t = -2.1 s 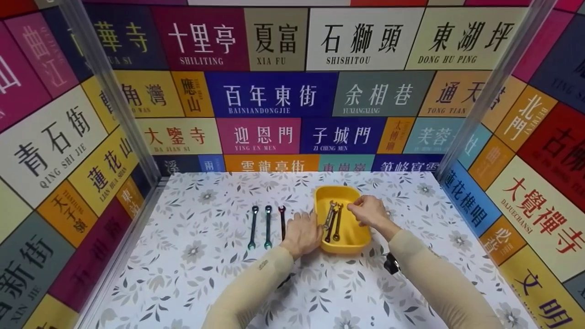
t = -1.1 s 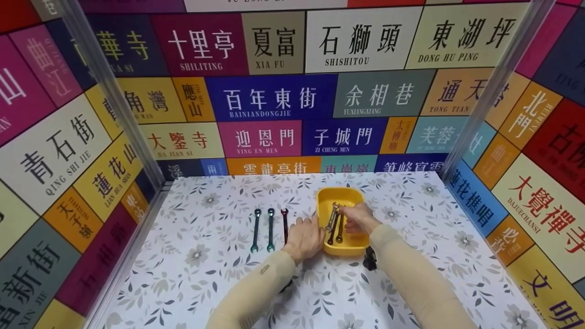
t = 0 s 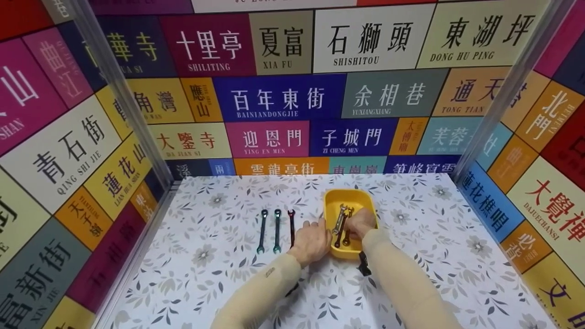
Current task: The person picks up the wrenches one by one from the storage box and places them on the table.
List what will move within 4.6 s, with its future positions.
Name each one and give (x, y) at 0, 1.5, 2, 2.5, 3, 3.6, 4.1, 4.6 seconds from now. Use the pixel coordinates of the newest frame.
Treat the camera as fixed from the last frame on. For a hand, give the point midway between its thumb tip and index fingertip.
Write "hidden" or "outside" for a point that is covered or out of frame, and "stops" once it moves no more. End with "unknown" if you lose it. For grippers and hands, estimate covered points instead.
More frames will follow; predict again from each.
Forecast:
gold wrench: (348, 228) (349, 219) (357, 213) (366, 208) (374, 207) (385, 216) (389, 224) (392, 231)
right hand: (355, 221) (352, 212) (361, 205) (368, 201) (376, 199) (387, 207) (394, 217) (397, 224)

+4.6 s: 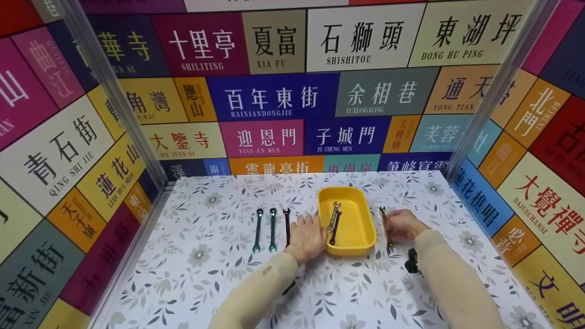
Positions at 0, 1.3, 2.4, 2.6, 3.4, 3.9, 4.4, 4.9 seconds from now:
right hand: (391, 221) (390, 224) (389, 214) (388, 212) (380, 203) (371, 201) (364, 200) (358, 203)

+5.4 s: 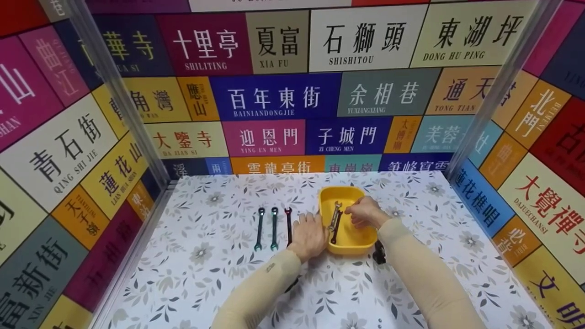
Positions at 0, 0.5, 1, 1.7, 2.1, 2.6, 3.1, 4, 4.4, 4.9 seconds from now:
dark purple wrench: (336, 227) (336, 227) (336, 227) (337, 226) (345, 227) (349, 231) (348, 228) (346, 217) (352, 215) (363, 211)
right hand: (354, 208) (352, 210) (347, 216) (348, 219) (353, 220) (352, 219) (351, 219) (349, 207) (355, 203) (365, 200)

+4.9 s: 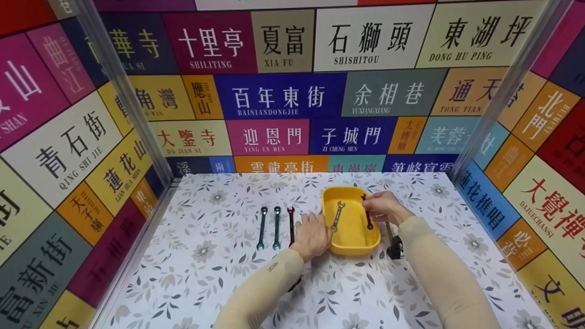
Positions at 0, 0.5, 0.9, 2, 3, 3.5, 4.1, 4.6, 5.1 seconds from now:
dark purple wrench: (367, 212) (375, 211) (380, 213) (399, 227) (405, 233) stops
right hand: (368, 201) (375, 200) (381, 201) (403, 215) (410, 225) (410, 227) (410, 222) (405, 214) (398, 203)

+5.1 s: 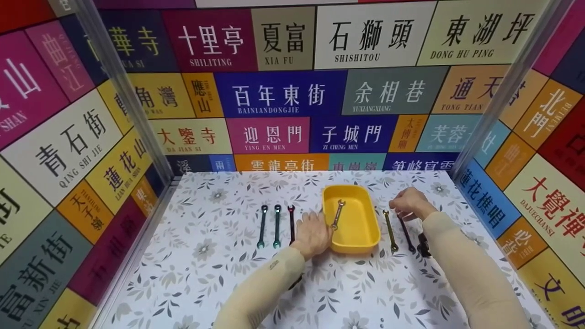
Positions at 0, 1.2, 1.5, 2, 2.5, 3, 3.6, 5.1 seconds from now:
right hand: (398, 202) (374, 193) (369, 193) (362, 195) (356, 200) (350, 206) (349, 212) (353, 218)

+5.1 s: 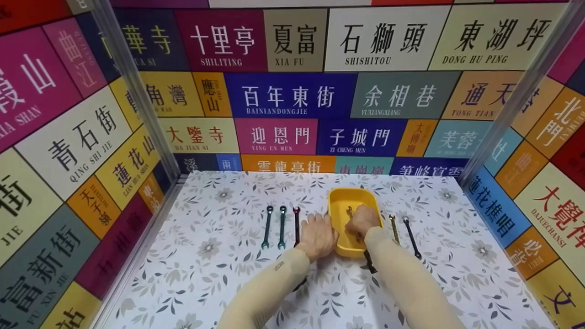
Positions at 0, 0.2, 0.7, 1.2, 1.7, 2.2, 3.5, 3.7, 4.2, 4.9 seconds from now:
silver wrench: (354, 222) (354, 222) (354, 221) (350, 213) (355, 209) (364, 205) (389, 209) (391, 211) (400, 217) (413, 224)
right hand: (359, 222) (360, 223) (358, 220) (353, 210) (358, 203) (366, 201) (390, 202) (393, 204) (402, 210) (416, 219)

